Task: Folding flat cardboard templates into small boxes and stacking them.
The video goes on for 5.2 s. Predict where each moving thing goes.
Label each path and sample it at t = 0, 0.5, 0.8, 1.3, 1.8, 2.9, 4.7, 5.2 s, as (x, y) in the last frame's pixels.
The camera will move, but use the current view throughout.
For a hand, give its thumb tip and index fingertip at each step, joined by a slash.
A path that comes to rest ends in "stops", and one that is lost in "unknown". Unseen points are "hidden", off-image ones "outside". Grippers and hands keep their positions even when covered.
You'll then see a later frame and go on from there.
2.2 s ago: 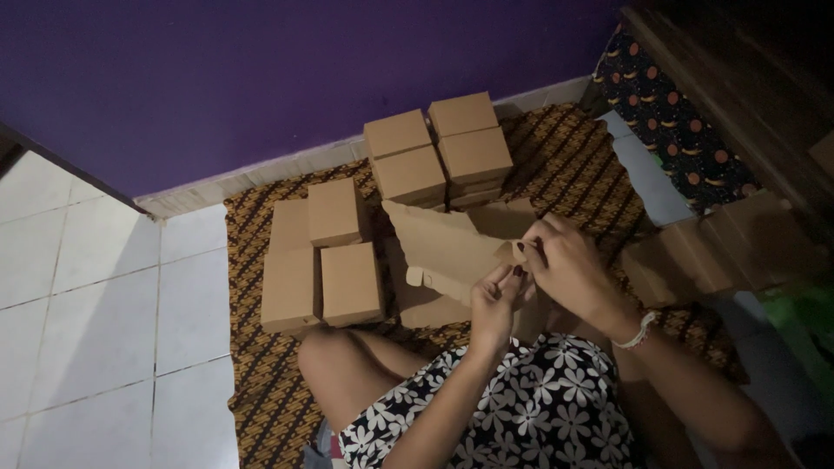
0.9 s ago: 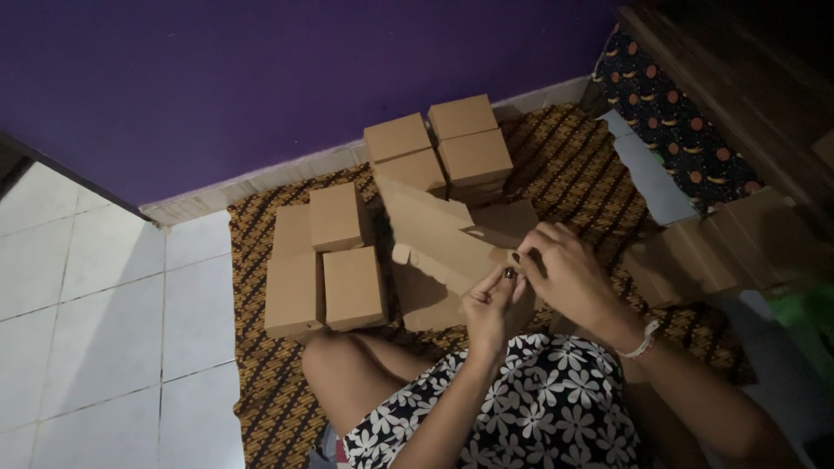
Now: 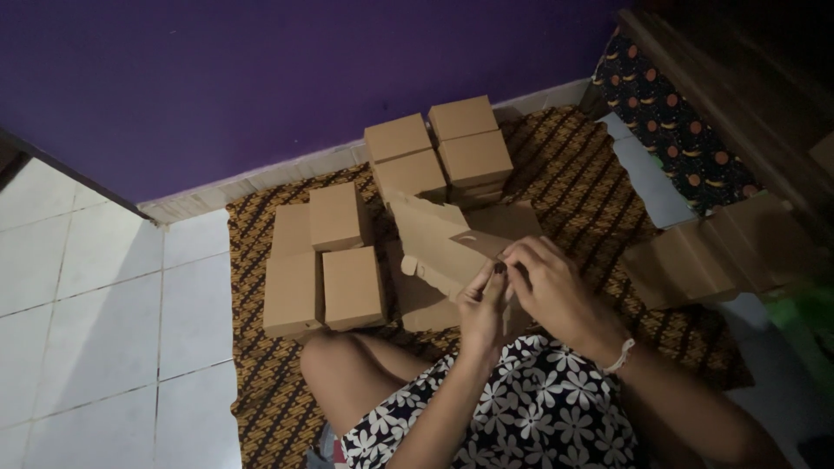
brown cardboard box template: (467, 258) (465, 238) (484, 251) (469, 242) (457, 290) (475, 288) (469, 291) (466, 287)
left hand: (504, 270)/(498, 255) (495, 273)/(487, 261) (510, 277)/(500, 271) (529, 324)/(530, 306) (509, 314)/(514, 287) (459, 275)/(455, 304) (477, 310)/(478, 293) (478, 300)/(475, 286)
right hand: (508, 263)/(511, 268) (504, 283)/(505, 279) (522, 292)/(519, 285) (497, 288)/(516, 248) (530, 277)/(529, 267) (526, 291)/(527, 296) (526, 263)/(526, 262) (521, 274)/(526, 272)

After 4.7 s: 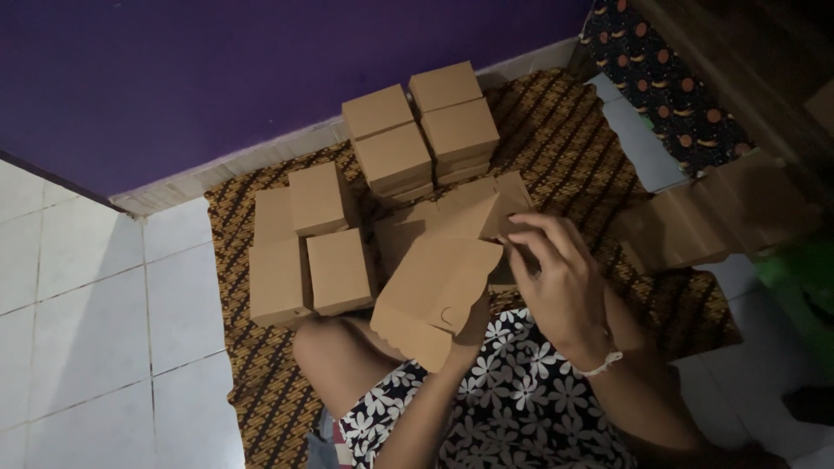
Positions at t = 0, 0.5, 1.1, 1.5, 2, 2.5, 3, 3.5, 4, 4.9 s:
brown cardboard box template: (456, 271) (453, 268) (454, 278) (453, 284) (451, 282) (446, 273) (433, 267) (443, 259) (435, 269) (443, 266)
left hand: (468, 289)/(468, 272) (468, 279)/(463, 265) (483, 288)/(473, 271) (468, 288)/(478, 272) (446, 287)/(454, 266) (476, 283)/(473, 274) (453, 281)/(459, 278) (429, 242)/(433, 246) (372, 263)/(382, 257) (367, 285)/(380, 260)
right hand: (511, 242)/(511, 241) (507, 253)/(512, 250) (506, 251)/(516, 249) (509, 260)/(512, 251) (506, 257)/(505, 249) (493, 255)/(493, 254) (483, 279)/(475, 272) (493, 293)/(494, 243) (511, 273)/(551, 195) (503, 235)/(503, 225)

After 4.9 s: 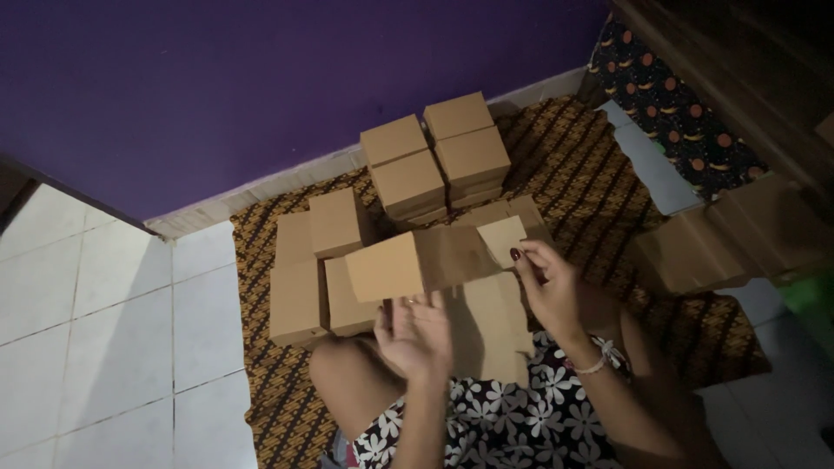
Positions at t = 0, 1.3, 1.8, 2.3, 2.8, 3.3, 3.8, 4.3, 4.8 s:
brown cardboard box template: (453, 287) (451, 277) (455, 279) (472, 307) (473, 304) (468, 293) (466, 286) stops
left hand: (379, 305)/(392, 281) (444, 280)/(432, 263) (469, 294)/(451, 262) (490, 302)/(454, 268) (502, 301)/(495, 291) (475, 294)/(485, 291) (467, 282)/(480, 276) (464, 279)/(474, 273) (464, 281)/(472, 277)
right hand: (512, 256)/(512, 247) (500, 276)/(478, 276) (481, 297)/(491, 264) (485, 269)/(472, 261) (489, 262)/(475, 258) (495, 257)/(480, 256) (493, 258)/(489, 259) (486, 259)/(485, 257) (488, 265)/(489, 265)

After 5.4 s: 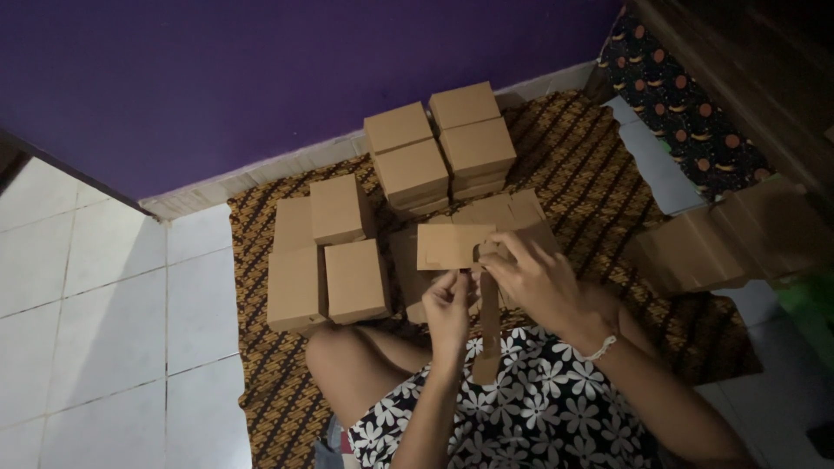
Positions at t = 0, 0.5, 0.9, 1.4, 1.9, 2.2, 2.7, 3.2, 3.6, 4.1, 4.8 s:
brown cardboard box template: (467, 278) (467, 280) (464, 279) (461, 284) (439, 277) (446, 270) (499, 296) (483, 318) (470, 320) (471, 303) (480, 284)
left hand: (466, 271)/(476, 267) (467, 273)/(478, 268) (455, 273)/(462, 267) (440, 265)/(443, 269) (403, 263)/(417, 257) (428, 266)/(423, 271) (473, 289)/(466, 264) (480, 270)/(484, 266) (477, 279)/(493, 276) (483, 284)/(492, 274) (519, 315)/(517, 310)
right hand: (488, 261)/(494, 262) (494, 262)/(497, 262) (497, 267)/(496, 275) (495, 287)/(464, 263) (480, 344)/(487, 312) (505, 298)/(492, 283) (536, 260)/(541, 251) (535, 289)/(524, 283) (540, 298)/(515, 284) (523, 290)/(517, 284) (520, 271)/(521, 274)

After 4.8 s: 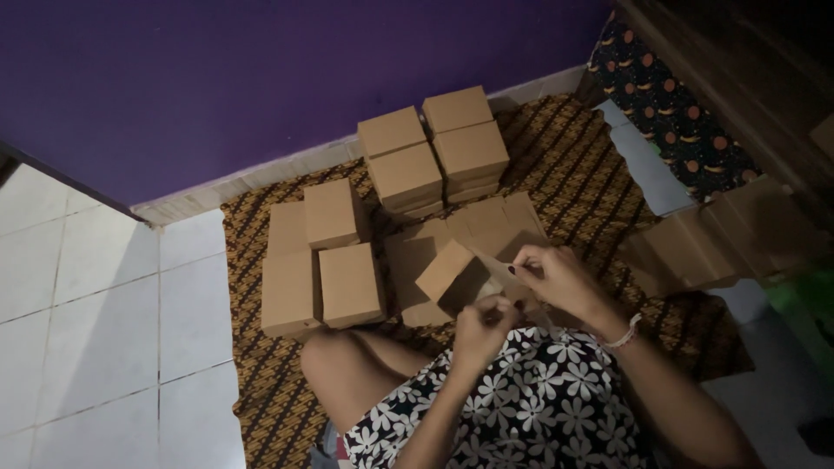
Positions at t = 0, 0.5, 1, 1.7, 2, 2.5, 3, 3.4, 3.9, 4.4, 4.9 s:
brown cardboard box template: (476, 284) (465, 292) (466, 300) (462, 294) (462, 287) (458, 282) (457, 282) (454, 279) (451, 275) (446, 278) (440, 265)
left hand: (514, 314)/(512, 309) (501, 294)/(503, 306) (497, 287)/(503, 296) (493, 285)/(499, 288) (499, 289)/(496, 283) (503, 290)/(495, 281) (500, 286)/(493, 277) (495, 283)/(487, 275) (492, 277)/(481, 270) (491, 274)/(482, 266) (467, 265)/(468, 258)
right hand: (515, 271)/(516, 274) (516, 281)/(511, 280) (514, 276)/(512, 282) (510, 274)/(510, 277) (512, 269)/(512, 269) (508, 262)/(508, 260) (505, 267)/(507, 267) (502, 263)/(502, 263) (495, 266)/(498, 266) (496, 266)/(499, 265) (492, 286)/(475, 271)

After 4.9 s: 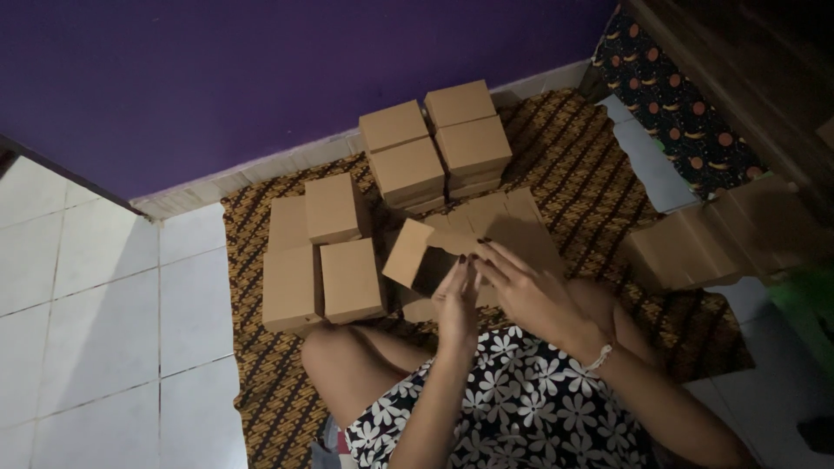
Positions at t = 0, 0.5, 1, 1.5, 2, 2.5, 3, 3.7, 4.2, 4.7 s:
brown cardboard box template: (440, 261) (466, 269) (481, 271) (489, 287) (468, 284) (472, 292) (472, 284) (473, 287) (470, 274) (466, 273)
left hand: (468, 260)/(468, 254) (447, 262)/(442, 264) (414, 256)/(423, 255) (483, 278)/(485, 286) (470, 273)/(474, 281) (479, 282)/(470, 292) (481, 279)/(474, 278) (484, 288)/(480, 263) (489, 285)/(483, 265) (484, 294)/(474, 269)
right hand: (493, 281)/(476, 266) (518, 263)/(516, 237) (528, 264)/(521, 237) (525, 255)/(515, 244) (517, 269)/(511, 255) (519, 263)/(510, 254) (520, 263)/(510, 253) (509, 269)/(503, 262) (502, 275)/(502, 271) (502, 283)/(502, 266)

